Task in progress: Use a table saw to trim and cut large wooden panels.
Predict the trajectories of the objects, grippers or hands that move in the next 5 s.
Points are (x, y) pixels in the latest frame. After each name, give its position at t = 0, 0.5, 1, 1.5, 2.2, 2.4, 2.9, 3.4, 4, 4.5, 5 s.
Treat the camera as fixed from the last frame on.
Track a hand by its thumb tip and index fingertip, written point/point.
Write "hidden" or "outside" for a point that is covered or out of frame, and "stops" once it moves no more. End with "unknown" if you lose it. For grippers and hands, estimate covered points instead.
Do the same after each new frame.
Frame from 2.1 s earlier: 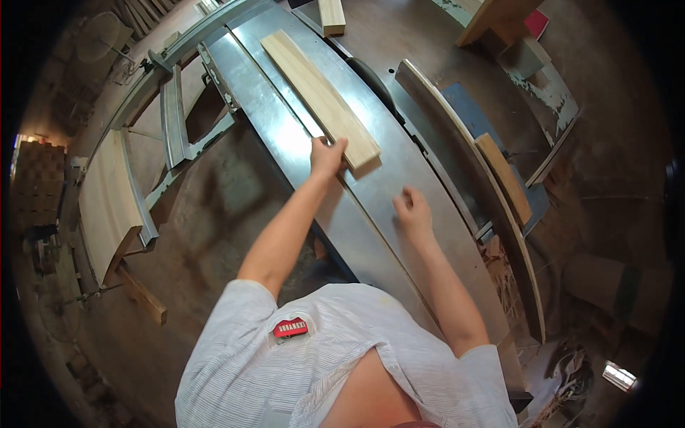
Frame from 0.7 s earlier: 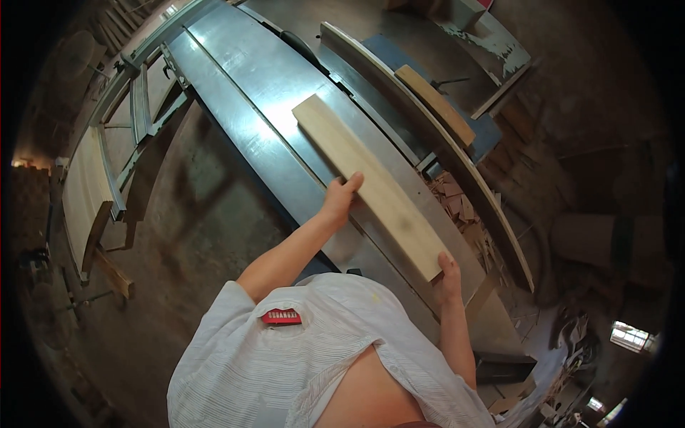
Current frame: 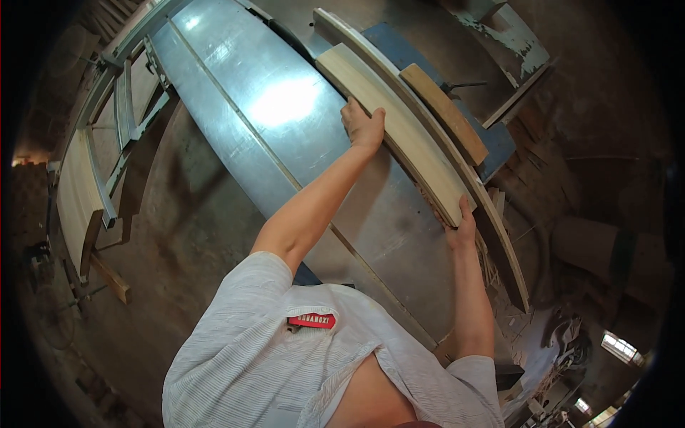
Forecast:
narrow pale wooden boards: (401, 128) (379, 115) (353, 83) (335, 52) (307, 51) (289, 43) (285, 34) (272, 17) outside outside outside
short tan wooden block: (446, 112) (446, 112) (446, 112) (446, 112) (446, 112) (446, 112) (446, 112) (446, 112) (446, 112) (446, 112) (462, 133)
left hand: (381, 110)/(350, 97) (367, 98)/(335, 87) (387, 123)/(357, 107) (379, 116)/(359, 101) (364, 108)/(346, 94) (348, 101)/(332, 89) (244, 145)/(231, 131) (240, 138)/(228, 123) (236, 135)/(224, 120) (238, 127)/(226, 111) (233, 139)/(220, 122)
right hand: (466, 195)/(452, 195) (441, 195)/(437, 206) (411, 152)/(416, 170) (389, 111)/(393, 124) (385, 97)/(375, 78) (373, 88)/(362, 70) (361, 72)/(350, 56) (335, 41)/(322, 28) (303, 7)/outside (448, 50)/(456, 43) (462, 160)/(477, 132)

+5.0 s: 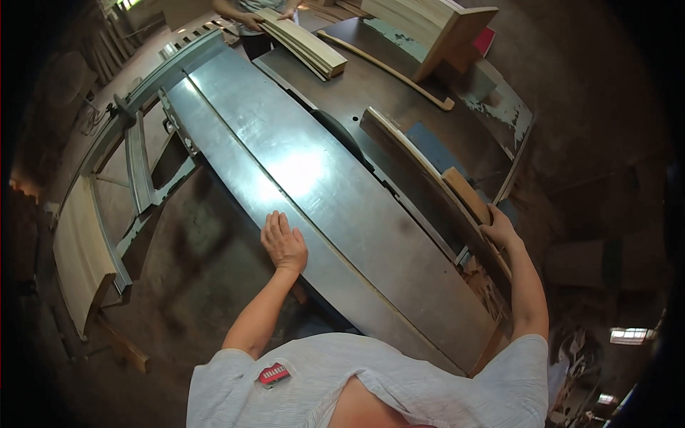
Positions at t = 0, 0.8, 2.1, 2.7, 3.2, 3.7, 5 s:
short tan wooden block: (469, 198) (412, 207) (113, 152) (109, 154) (108, 155) (109, 156) (291, 102)
steel sliding saw table with crosscut fence: (326, 214) (266, 177) (160, 98) (154, 96) (152, 98) (150, 99) (299, 166)
left hand: (296, 232)/(282, 217) (288, 249)/(276, 232) (91, 126)/(94, 133) (91, 125)/(94, 131) (92, 125)/(94, 133) (89, 129)/(95, 134) (126, 96)/(125, 92)
right hand: (483, 229)/(490, 204) (386, 244)/(389, 231) (120, 99)/(128, 91) (119, 100)/(129, 88) (118, 100)/(127, 89) (118, 100)/(127, 88) (242, 93)/(272, 92)

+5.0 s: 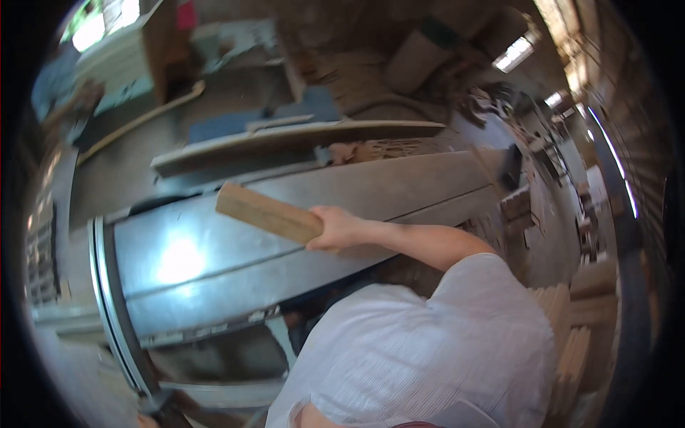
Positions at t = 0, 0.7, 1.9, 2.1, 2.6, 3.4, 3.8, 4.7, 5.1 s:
short tan wooden block: (273, 216) (296, 121) (319, 176) stops
steel sliding saw table with crosscut fence: (300, 241) (314, 244) (374, 378) (407, 369) (285, 245) stops
left hand: (145, 408)/(139, 408) (299, 392)/(299, 401) outside (415, 420)/(407, 427) outside outside outside outside outside
right hand: (313, 251)/(313, 224) (327, 127)/(321, 111) (430, 336)/(419, 344) (458, 322)/(448, 330) (439, 409)/(432, 408) outside outside outside (597, 400)/(601, 391)

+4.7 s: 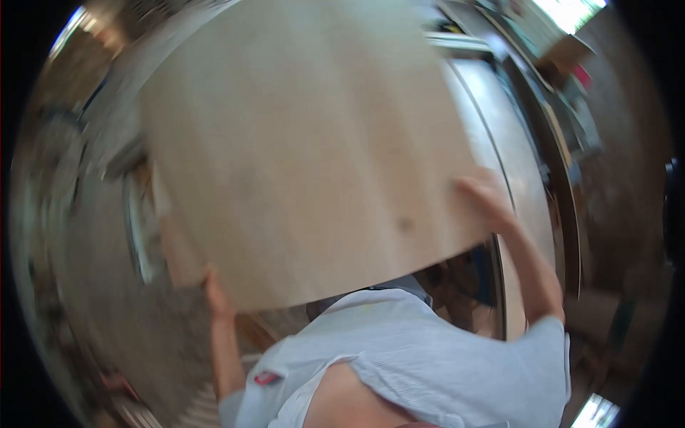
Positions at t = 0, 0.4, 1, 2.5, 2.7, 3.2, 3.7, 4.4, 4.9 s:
wide glued wooden panels: (316, 155) (489, 142) (498, 133) (456, 180) (456, 177) (453, 181) (464, 214) (458, 228) (499, 230)
steel sliding saw table with crosscut fence: (512, 160) (512, 160) (512, 160) (512, 160) (512, 160) (523, 184) (525, 204) (525, 216) (523, 248)
left hand: (206, 267)/(214, 254) (374, 197)/(386, 179) (433, 176)/(438, 163) (388, 185)/(396, 186) (389, 186)/(397, 187) (418, 236)/(407, 229) (434, 284)/(422, 276) (422, 313)/(412, 303) (469, 301)/(458, 291)
right hand: (458, 184)/(457, 183) (627, 195)/(627, 171) (595, 156)/(604, 117) (529, 188)/(521, 201) (534, 190)/(534, 197) (547, 204)/(551, 202) (555, 229)/(552, 232) (545, 237)/(548, 234) (550, 244)/(549, 236)

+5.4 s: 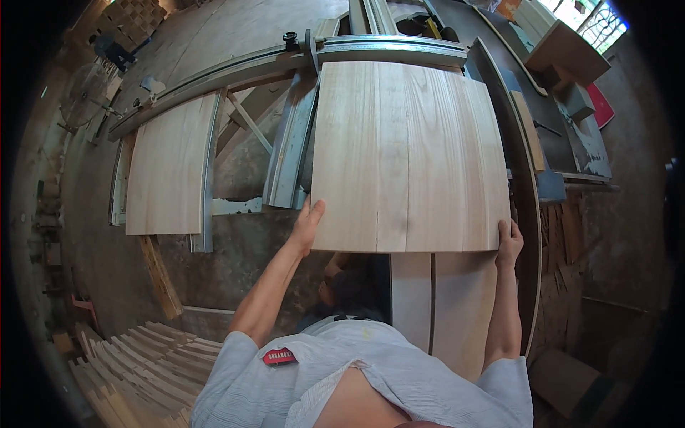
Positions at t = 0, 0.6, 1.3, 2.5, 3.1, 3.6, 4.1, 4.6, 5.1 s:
wide glued wooden panels: (410, 153) (408, 129) (421, 135) (453, 155) (458, 176) (450, 156) (420, 173) (401, 169) (366, 177)
steel sliding saw table with crosscut fence: (441, 294) (441, 294) (441, 294) (441, 277) (430, 288) (430, 280) (419, 289) (433, 287) (437, 279)
left hand: (320, 200)/(321, 192) (332, 175)/(333, 183) (341, 176)/(336, 182) (314, 172)/(292, 167) (312, 185)/(289, 183) (301, 185)/(278, 185) (296, 185)/(272, 181) (341, 245)/(339, 214) (313, 251)/(316, 228)
right hand: (501, 220)/(505, 216) (506, 181)/(501, 189) (511, 180)/(505, 196) (482, 205)/(478, 214) (483, 218)/(478, 228) (479, 212)/(476, 218) (454, 217)/(449, 224) (445, 219)/(425, 233) (428, 227)/(409, 244)

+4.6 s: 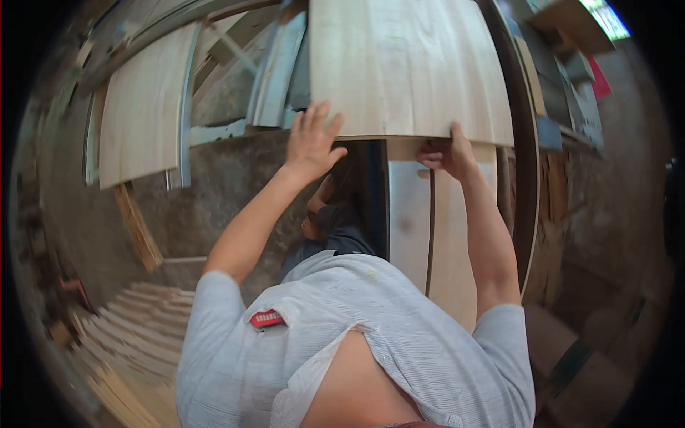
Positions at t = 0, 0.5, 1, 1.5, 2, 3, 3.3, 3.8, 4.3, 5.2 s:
wide glued wooden panels: (407, 64) (368, 69) (326, 67) (381, 18) (434, 13) outside outside outside outside outside
steel sliding saw table with crosscut fence: (433, 209) (437, 201) (437, 201) (437, 201) (439, 194) (420, 129) (414, 80) (409, 48) (399, 33) (386, 3)
left hand: (339, 146)/(337, 108) (306, 156)/(310, 126) (286, 99)/(269, 95) (311, 56)/(303, 55) (303, 18)/(275, 26) outside outside outside outside outside
right hand: (454, 122)/(431, 139) (438, 127)/(414, 150) (416, 121)/(391, 146) (454, 87)/(427, 111) (499, 73)/(471, 97) (470, 18)/(448, 41) outside/(444, 7) outside outside outside

